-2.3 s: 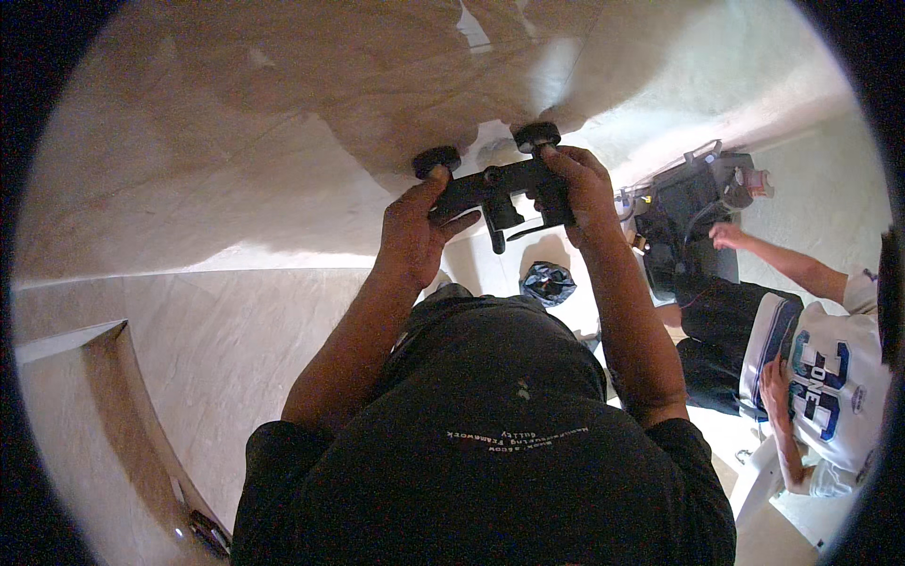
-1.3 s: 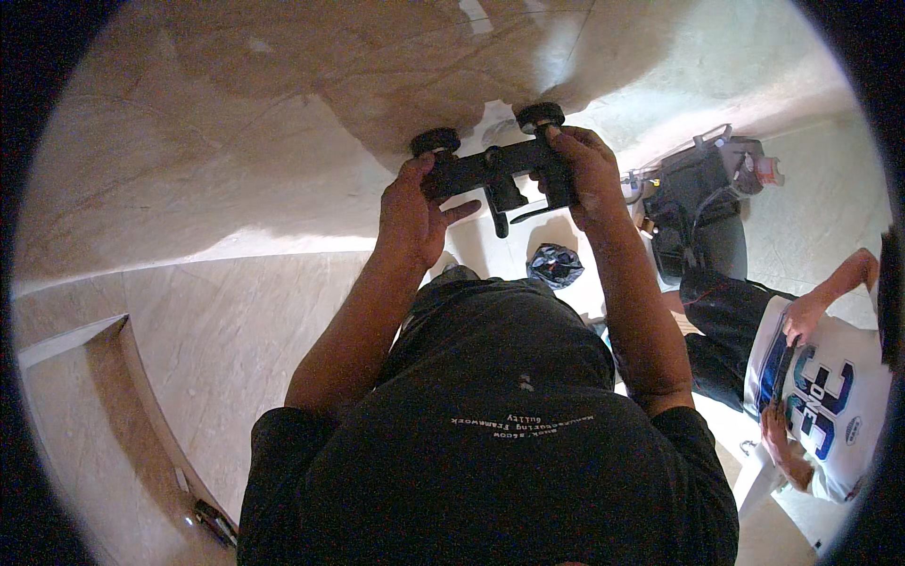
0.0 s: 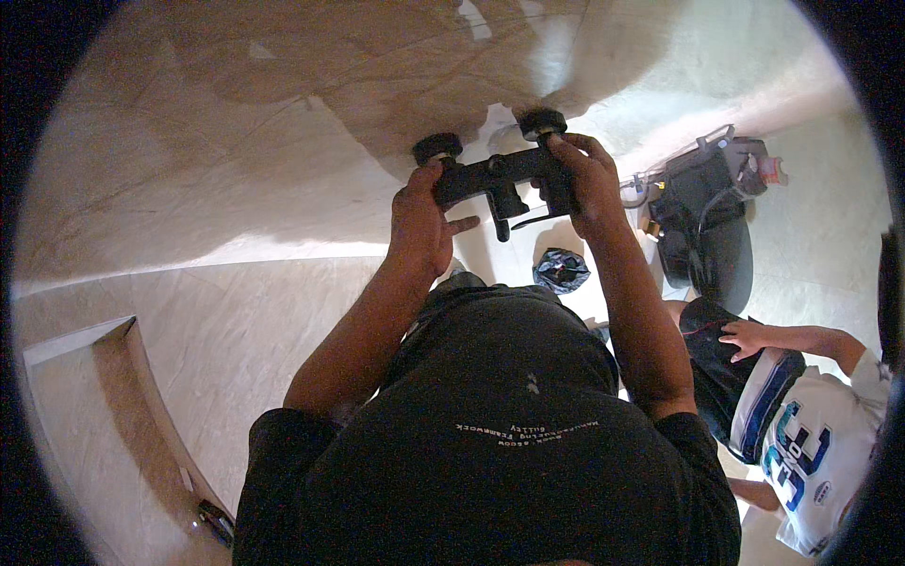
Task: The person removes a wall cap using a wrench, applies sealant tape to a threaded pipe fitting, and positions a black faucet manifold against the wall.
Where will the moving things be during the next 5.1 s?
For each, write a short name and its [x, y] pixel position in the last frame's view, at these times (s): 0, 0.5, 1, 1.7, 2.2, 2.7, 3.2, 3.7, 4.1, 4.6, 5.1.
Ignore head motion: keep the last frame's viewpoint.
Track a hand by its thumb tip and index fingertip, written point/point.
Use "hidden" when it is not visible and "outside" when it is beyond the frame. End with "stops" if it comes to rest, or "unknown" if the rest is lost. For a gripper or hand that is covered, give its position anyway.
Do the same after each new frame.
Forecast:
black faucet manifold: [505, 174] [492, 178] [468, 194] [474, 189] [479, 191] [474, 195] [476, 192] [471, 195] [477, 198] [469, 197] [453, 206]
left hand: [437, 159]/[450, 162] [427, 161]/[442, 165] [395, 178]/[414, 179] [403, 174]/[421, 176] [426, 200]/[428, 195] [438, 214]/[427, 195] [440, 210]/[427, 193] [437, 213]/[428, 196] [445, 219]/[433, 198] [416, 201]/[424, 196] [402, 211]/[405, 196]
right hand: [554, 139]/[551, 140] [543, 143]/[545, 140] [522, 159]/[528, 153] [527, 155]/[532, 150] [526, 150]/[527, 149] [528, 152]/[531, 149] [534, 170]/[531, 150] [529, 169]/[529, 151] [533, 173]/[538, 151] [523, 175]/[531, 152] [518, 186]/[526, 157]

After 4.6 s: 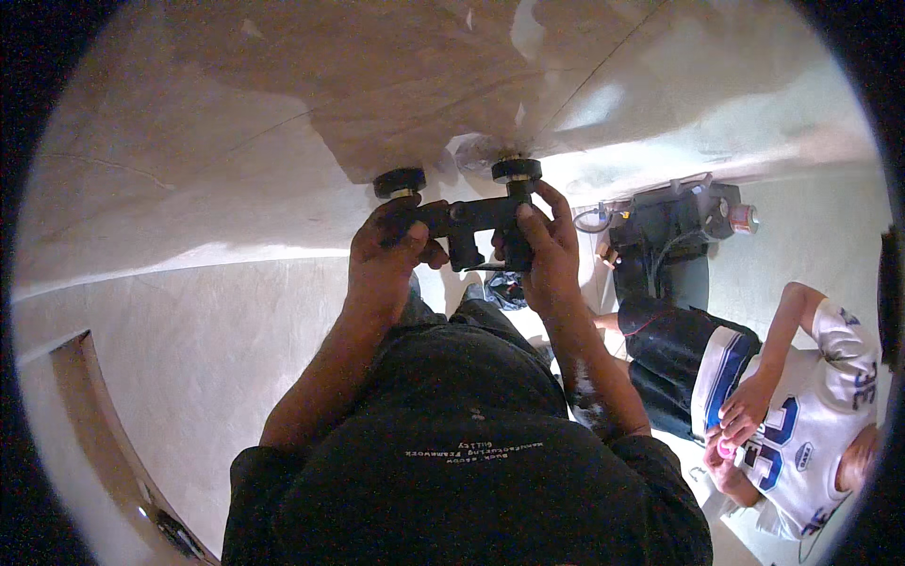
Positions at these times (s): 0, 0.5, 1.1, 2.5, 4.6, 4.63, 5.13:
black faucet manifold: [468, 219] [455, 227] [455, 230] [461, 225] [447, 228] [445, 228] [394, 239]
left hand: [422, 218]/[422, 210] [409, 226]/[406, 209] [416, 229]/[434, 217] [421, 208]/[448, 202] [396, 215]/[423, 207] [393, 216]/[420, 208] [338, 232]/[370, 219]
right hand: [524, 206]/[530, 183] [521, 218]/[526, 189] [522, 221]/[529, 187] [533, 185]/[506, 191] [519, 189]/[492, 197] [515, 190]/[489, 198] [464, 196]/[449, 204]

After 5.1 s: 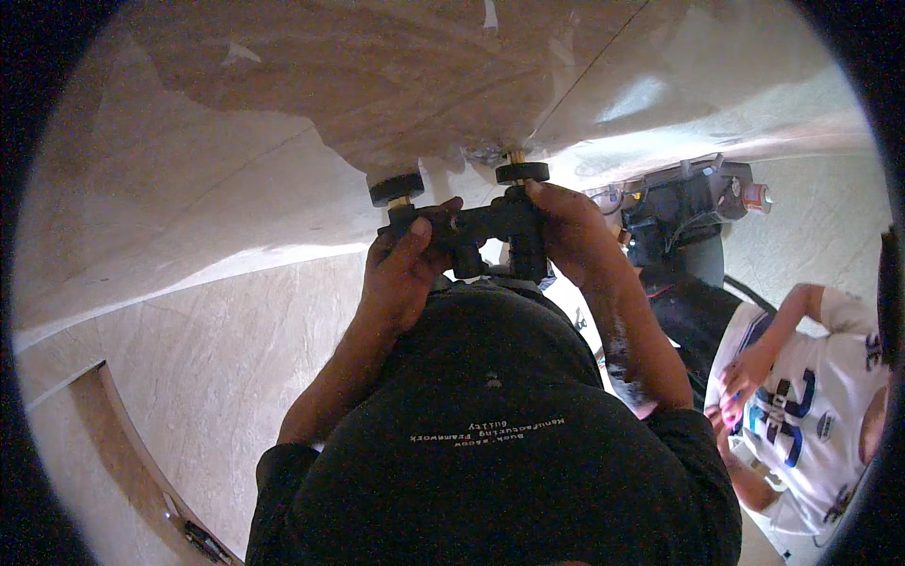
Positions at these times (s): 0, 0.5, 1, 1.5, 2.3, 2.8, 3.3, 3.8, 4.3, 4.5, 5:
black faucet manifold: [468, 226] [432, 246] [407, 265] [408, 265] [412, 259] [410, 255] [408, 256] [417, 252] [417, 255] stops
left hand: [421, 221]/[442, 210] [385, 241]/[407, 226] [351, 260]/[384, 253] [352, 259]/[372, 254] [357, 251]/[375, 243] [367, 258]/[397, 232] [365, 266]/[397, 235] [375, 262]/[405, 231] stops
right hand: [530, 188]/[511, 195] [491, 216]/[481, 209] [472, 229]/[467, 225] [474, 225]/[464, 226] [473, 222]/[465, 217] [475, 204]/[464, 212] [470, 203]/[465, 210] [478, 198]/[465, 205] [490, 205]/[461, 209] [482, 207]/[464, 207] [480, 211]/[465, 213]

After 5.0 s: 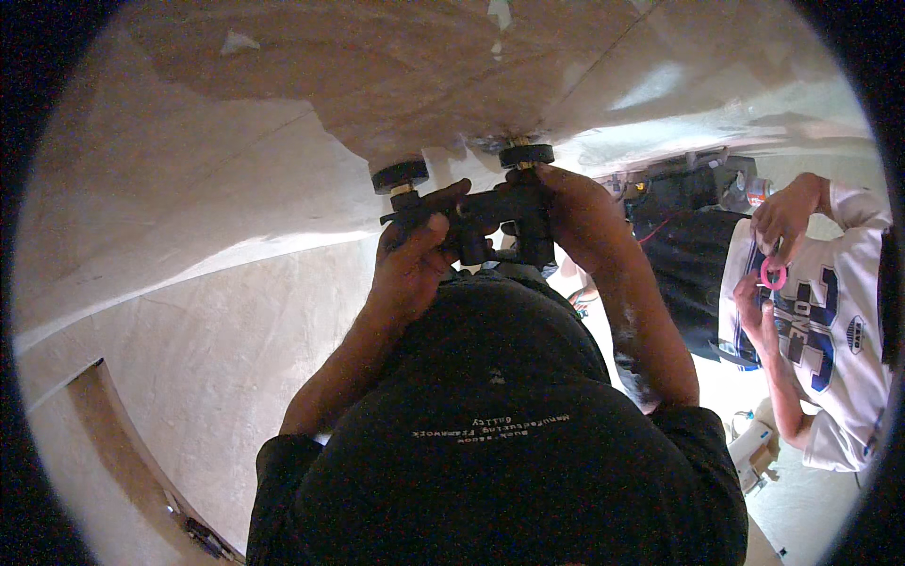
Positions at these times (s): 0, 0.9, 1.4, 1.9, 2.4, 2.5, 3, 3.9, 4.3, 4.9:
black faucet manifold: [474, 212] [490, 169] [485, 120] [493, 120] [491, 121] [491, 121] [488, 123] [487, 150] [501, 230] [494, 321]
left hand: [439, 214]/[460, 191] [464, 168]/[480, 157] [462, 116]/[476, 110] [468, 108]/[480, 110] [467, 114]/[481, 109] [466, 115]/[480, 109] [464, 116]/[477, 110] [420, 128]/[434, 139] [440, 207]/[452, 210] [460, 317]/[464, 287]
right hand: [537, 170]/[516, 175] [552, 133]/[533, 142] [546, 86]/[525, 105] [546, 92]/[530, 105] [545, 91]/[529, 106] [543, 91]/[527, 107] [544, 88]/[523, 106] [546, 112]/[522, 126] [560, 185]/[537, 188] [536, 343]/[543, 303]

